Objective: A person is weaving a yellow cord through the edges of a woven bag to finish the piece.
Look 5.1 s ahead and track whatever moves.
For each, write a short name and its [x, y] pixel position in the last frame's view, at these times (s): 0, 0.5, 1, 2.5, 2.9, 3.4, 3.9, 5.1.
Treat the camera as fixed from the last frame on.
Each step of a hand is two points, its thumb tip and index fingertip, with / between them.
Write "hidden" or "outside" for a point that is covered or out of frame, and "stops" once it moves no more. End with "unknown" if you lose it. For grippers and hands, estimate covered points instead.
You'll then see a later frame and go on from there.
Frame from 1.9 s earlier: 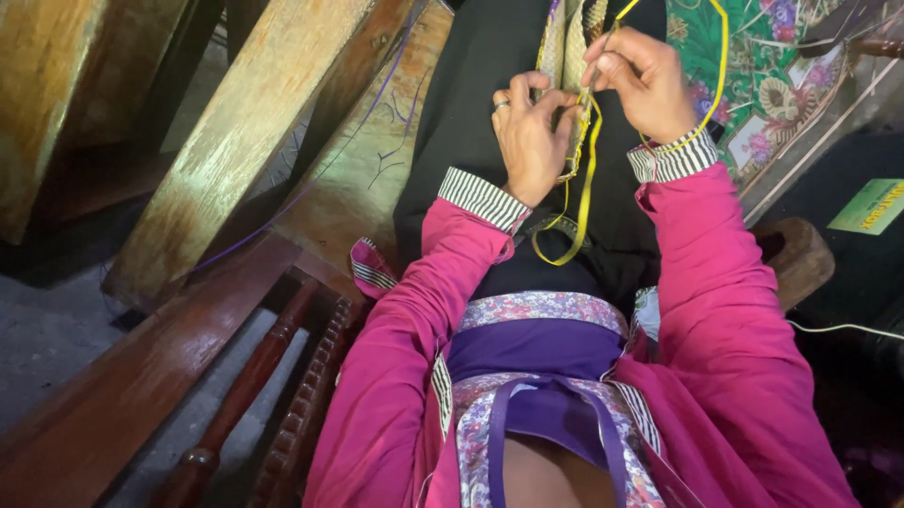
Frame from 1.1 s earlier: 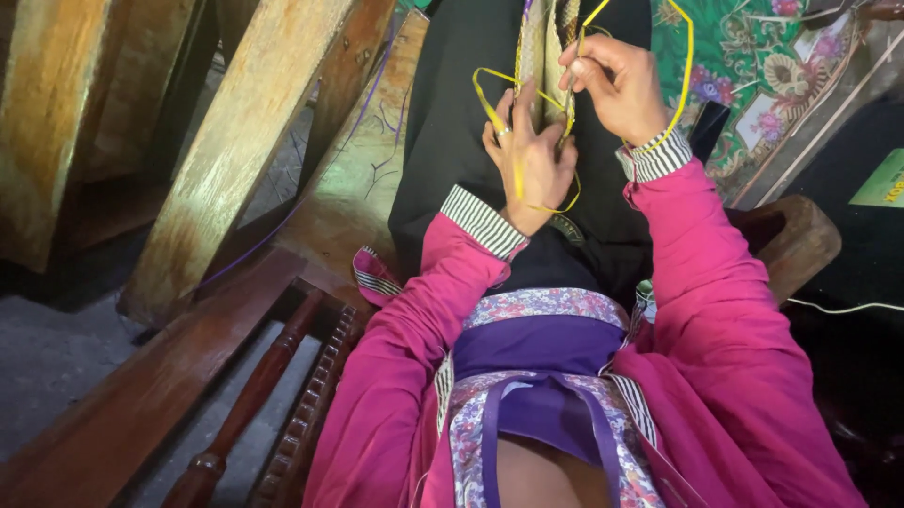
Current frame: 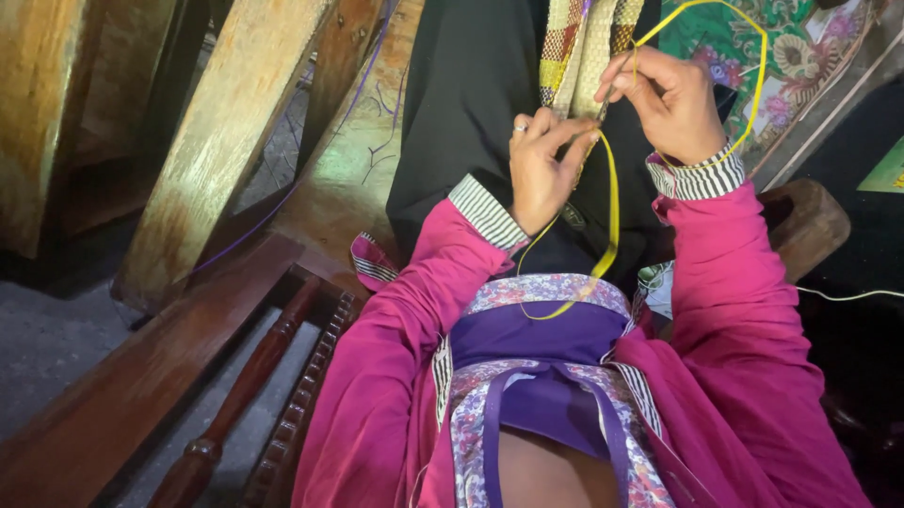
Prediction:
yellow cord: [610, 155] [537, 190] [529, 202] [545, 127] [512, 142] [557, 117] [570, 99] [590, 138]
left hand: [594, 131]/[596, 124] [589, 119]/[591, 113] [587, 119]/[585, 119] [585, 98]/[582, 99] [594, 145]/[576, 129] [587, 135]/[577, 130] [595, 149]/[584, 140] [602, 141]/[575, 132]
right hand: [616, 69]/[604, 87] [612, 60]/[605, 77] [610, 62]/[602, 79] [628, 66]/[608, 94] [604, 65]/[592, 84] [597, 75]/[583, 98] [586, 98]/[586, 107] [605, 84]/[588, 79]

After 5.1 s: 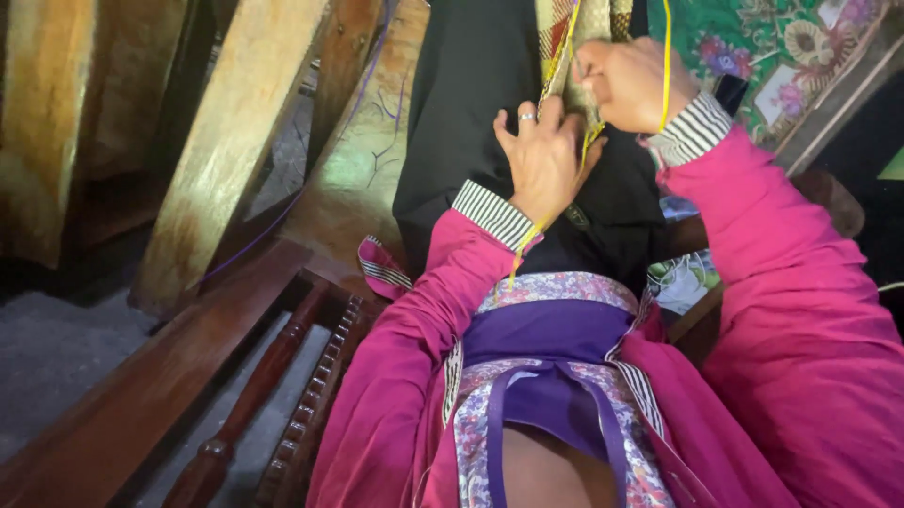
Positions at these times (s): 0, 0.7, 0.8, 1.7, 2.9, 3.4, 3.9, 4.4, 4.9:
woven straw bag: [575, 51] [558, 52] [557, 53] [558, 30] [540, 48] [528, 35] stops
yellow cord: [589, 137] [567, 133] [569, 134] [576, 112] [567, 145] [565, 146] [567, 166] [559, 163] [603, 135]
left hand: [600, 140]/[573, 132] [579, 126]/[564, 139] [581, 126]/[566, 139] [586, 111]/[576, 122] [563, 99]/[546, 111] [543, 101]/[532, 103] [550, 97]/[531, 101] [540, 101]/[525, 104] [535, 99]/[530, 105]
right hand: [603, 83]/[585, 78] [572, 79]/[567, 72] [571, 92]/[560, 79] [568, 70]/[568, 82] [658, 224]/[653, 194] [564, 270]/[565, 264] [529, 253]/[531, 193] [547, 254]/[549, 250] [649, 224]/[640, 231]

